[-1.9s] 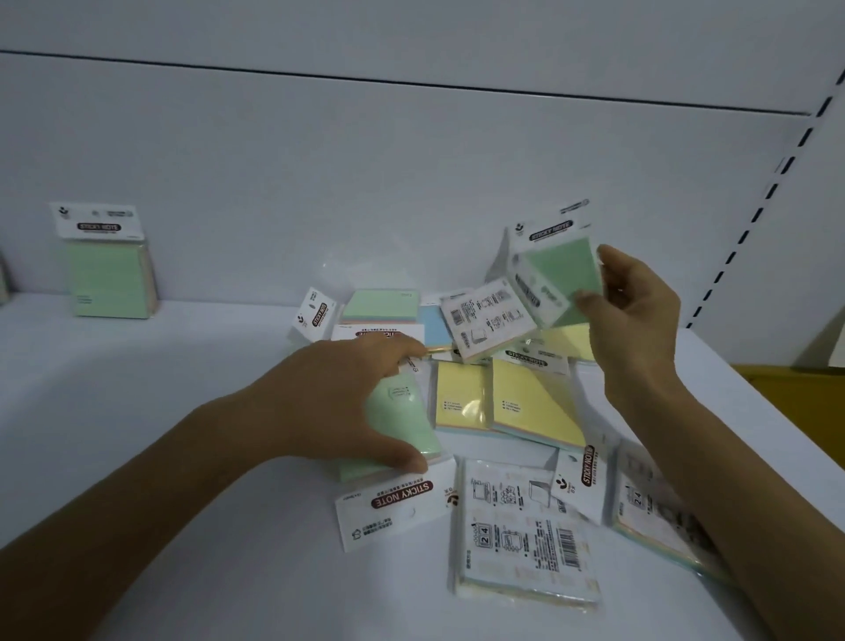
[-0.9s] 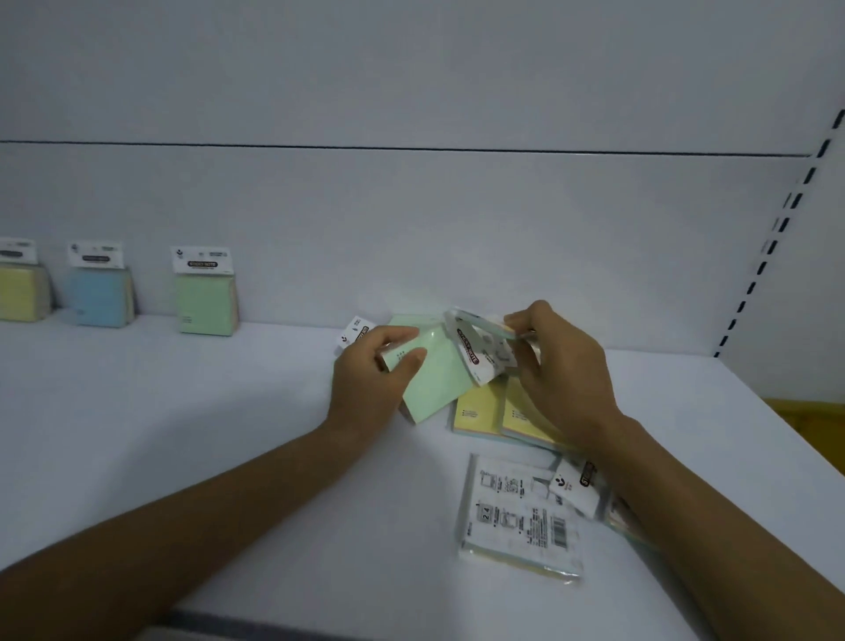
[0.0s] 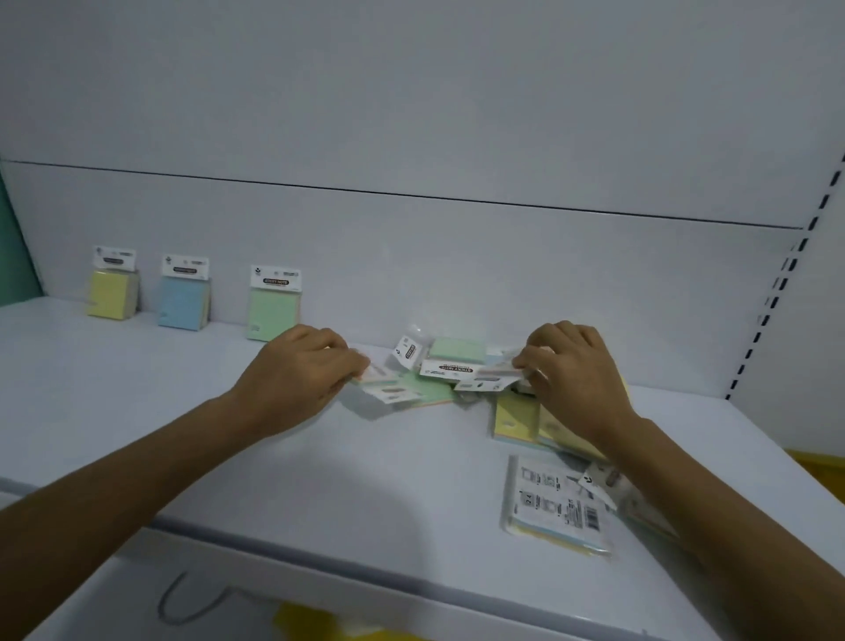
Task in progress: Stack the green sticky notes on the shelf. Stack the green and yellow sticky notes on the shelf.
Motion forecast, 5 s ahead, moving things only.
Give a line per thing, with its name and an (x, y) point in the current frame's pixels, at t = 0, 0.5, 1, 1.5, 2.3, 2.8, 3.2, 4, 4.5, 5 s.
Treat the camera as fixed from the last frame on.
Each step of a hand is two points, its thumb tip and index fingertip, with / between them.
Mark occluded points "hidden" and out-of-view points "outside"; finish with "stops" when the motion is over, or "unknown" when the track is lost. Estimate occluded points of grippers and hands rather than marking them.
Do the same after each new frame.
green sticky note pack: (495, 377) (314, 290) (272, 300) (277, 282) hidden hidden hidden hidden hidden hidden
green sticky note pack: (383, 383) (255, 372) (237, 334) (257, 318) (272, 317) (275, 312) (277, 313) (271, 308) stops
left hand: (350, 364)/(356, 362) (231, 357)/(239, 347) (210, 323)/(215, 309) (230, 324)/(230, 320) (243, 339)/(254, 323) (224, 333)/(258, 329) (243, 337)/(260, 327) (246, 344)/(266, 324) (452, 411)/(474, 380) (547, 442)/(540, 395)
right hand: (539, 375)/(529, 370) (330, 303)/(346, 300) (279, 318)/(284, 312) (302, 294)/(302, 314) (259, 316)/(295, 309) (261, 333)/(288, 306) (257, 332)/(288, 303) (285, 358)/(317, 337) (459, 381)/(473, 380) (544, 450)/(555, 400)

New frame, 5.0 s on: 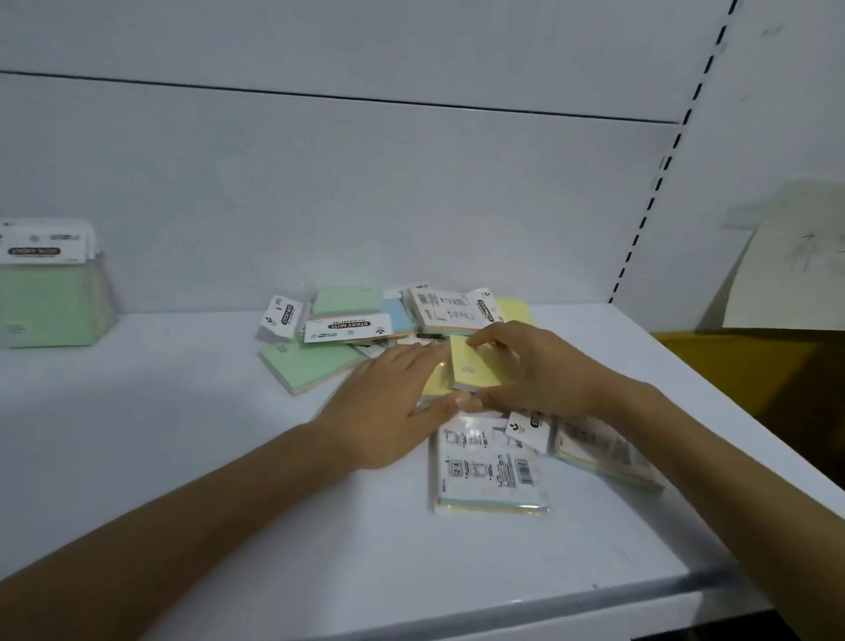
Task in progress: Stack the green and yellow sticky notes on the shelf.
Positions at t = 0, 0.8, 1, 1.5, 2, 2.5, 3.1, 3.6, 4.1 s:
green sticky note pack: (349, 312) (446, 378) (454, 384) (412, 388) (395, 361) (404, 362) (251, 351) outside outside
yellow sticky note pack: (481, 363) (509, 337) (519, 338) (476, 344) (481, 356) (510, 322) (352, 295) outside outside
left hand: (467, 397)/(451, 340) (474, 414)/(465, 384) (450, 342)/(468, 347) (431, 364)/(413, 306) (402, 335)/(384, 322) (397, 327)/(398, 306) (226, 305)/(231, 295) outside outside
right hand: (464, 403)/(466, 342) (511, 312)/(539, 355) (533, 305)/(549, 347) (472, 378)/(464, 367) (480, 365)/(493, 302) (521, 323)/(518, 301) (384, 298)/(370, 259) (88, 287)/(59, 236) outside

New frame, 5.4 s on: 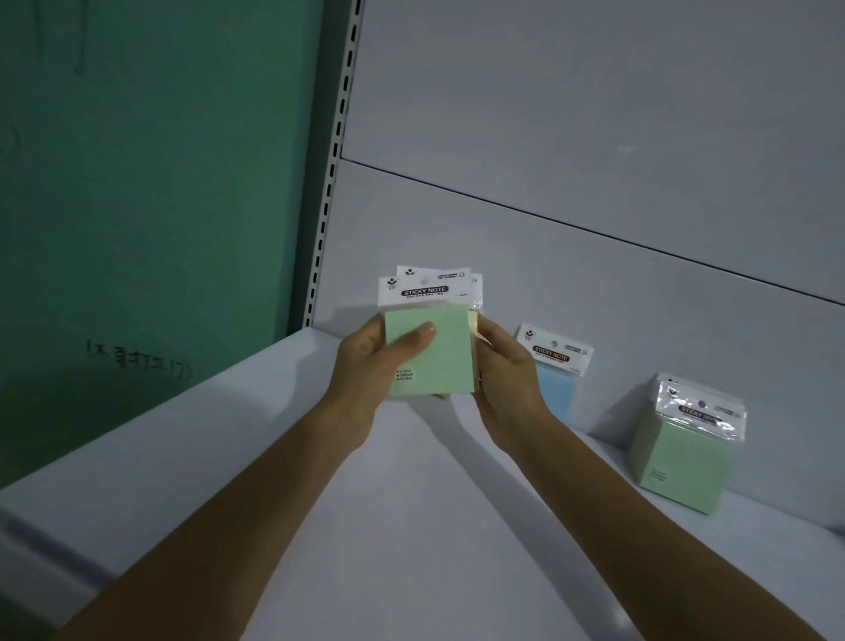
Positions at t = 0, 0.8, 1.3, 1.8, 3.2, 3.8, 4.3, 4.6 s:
green sticky note pack: (430, 338) (527, 397) (520, 426) (560, 427) (687, 456) (687, 458) (682, 452) (682, 452)
yellow sticky note pack: (473, 321) (449, 348) (437, 355) (436, 350) (433, 349) (435, 348) (447, 350) (447, 350)
left hand: (433, 330)/(428, 313) (425, 357)/(437, 339) (440, 363)/(402, 339) (455, 404)/(403, 329) (454, 403)/(406, 337) (454, 403)/(403, 321) (479, 361)/(454, 309) (649, 437)/(654, 381)
right hand: (463, 339)/(450, 312) (535, 414)/(533, 395) (529, 442)/(526, 422) (568, 444)/(565, 421) (700, 473)/(730, 461) (665, 479)/(725, 452) (661, 456)/(728, 418) (772, 447)/(826, 403)

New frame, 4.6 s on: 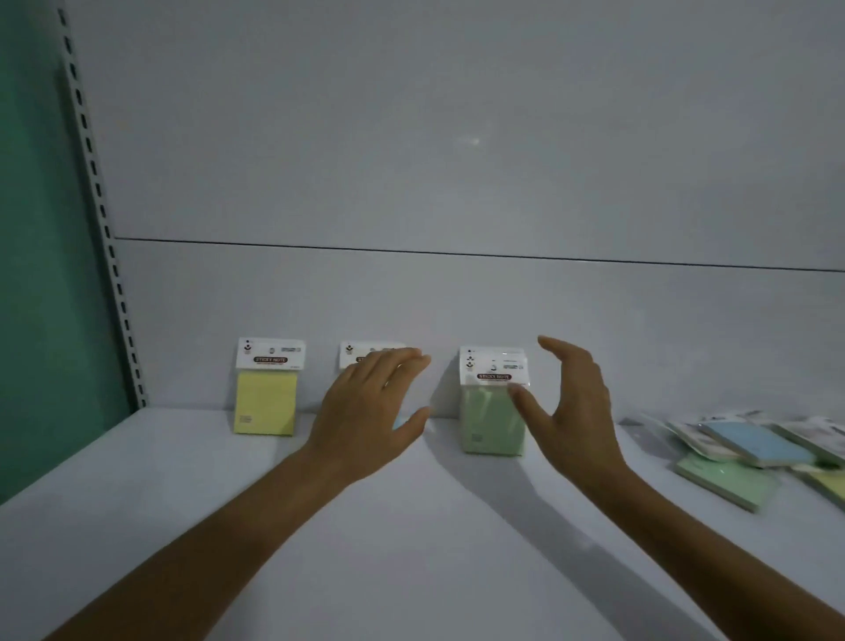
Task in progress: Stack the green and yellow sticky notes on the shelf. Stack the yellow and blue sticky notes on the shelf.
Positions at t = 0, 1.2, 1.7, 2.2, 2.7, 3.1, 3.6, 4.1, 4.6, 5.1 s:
yellow sticky note pack: hidden outside outside outside outside (787, 418) (621, 481) (408, 481) (286, 394) (269, 394)
blue sticky note pack: hidden outside outside outside outside outside (642, 437) (484, 415) (409, 429) (364, 399)
left hand: (426, 408)/(424, 361) outside outside outside outside (804, 428)/(760, 414) (619, 470)/(604, 451) (394, 493)/(386, 478) (271, 404)/(261, 395) (256, 409)/(234, 400)
right hand: (511, 384)/(538, 338) outside outside outside outside outside (684, 453)/(656, 426) (499, 429)/(497, 418) (412, 441)/(410, 419) (366, 412)/(382, 402)

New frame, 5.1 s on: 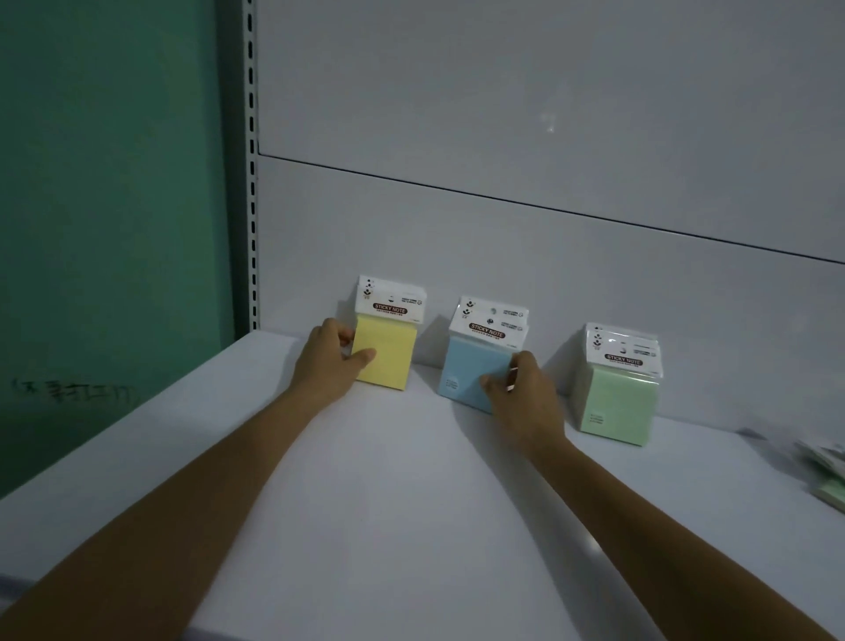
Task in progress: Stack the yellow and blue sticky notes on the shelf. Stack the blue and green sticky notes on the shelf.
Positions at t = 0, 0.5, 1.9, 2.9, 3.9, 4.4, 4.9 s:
left hand: (372, 350)/(349, 338) (380, 350)/(348, 316) (397, 372)/(359, 325) (436, 390)/(441, 322) outside outside outside
right hand: (487, 374)/(501, 367) (494, 366)/(513, 360) (482, 382)/(508, 360) (472, 376)/(497, 342) outside outside outside

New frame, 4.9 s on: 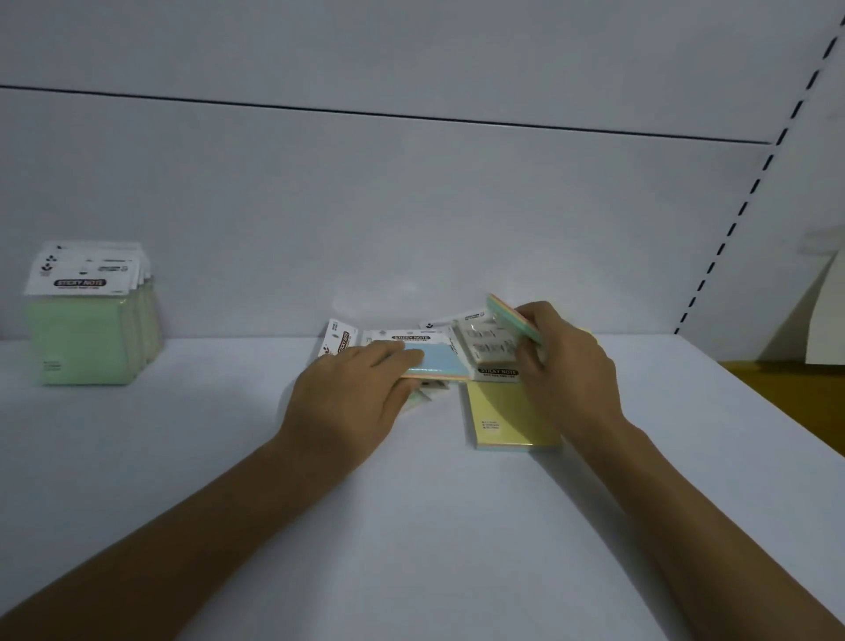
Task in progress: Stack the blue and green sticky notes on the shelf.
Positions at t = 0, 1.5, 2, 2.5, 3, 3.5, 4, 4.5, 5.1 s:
blue sticky note pack: (429, 358) (405, 353) (398, 354) (183, 407) outside outside outside outside outside
green sticky note pack: (515, 321) (489, 314) (447, 335) (306, 359) (33, 331) (12, 310) (82, 332) (93, 338) (99, 333)
left hand: (409, 379)/(412, 363) (399, 360)/(379, 309) (402, 365)/(377, 293) (169, 427)/(154, 331) outside outside outside outside outside
right hand: (529, 337)/(516, 314) (492, 331)/(490, 322) (447, 347)/(463, 344) (304, 376)/(296, 368) (21, 379)/(31, 352) (13, 336)/(23, 321) (51, 349)/(105, 343) (43, 383)/(132, 320) (60, 370)/(149, 300)

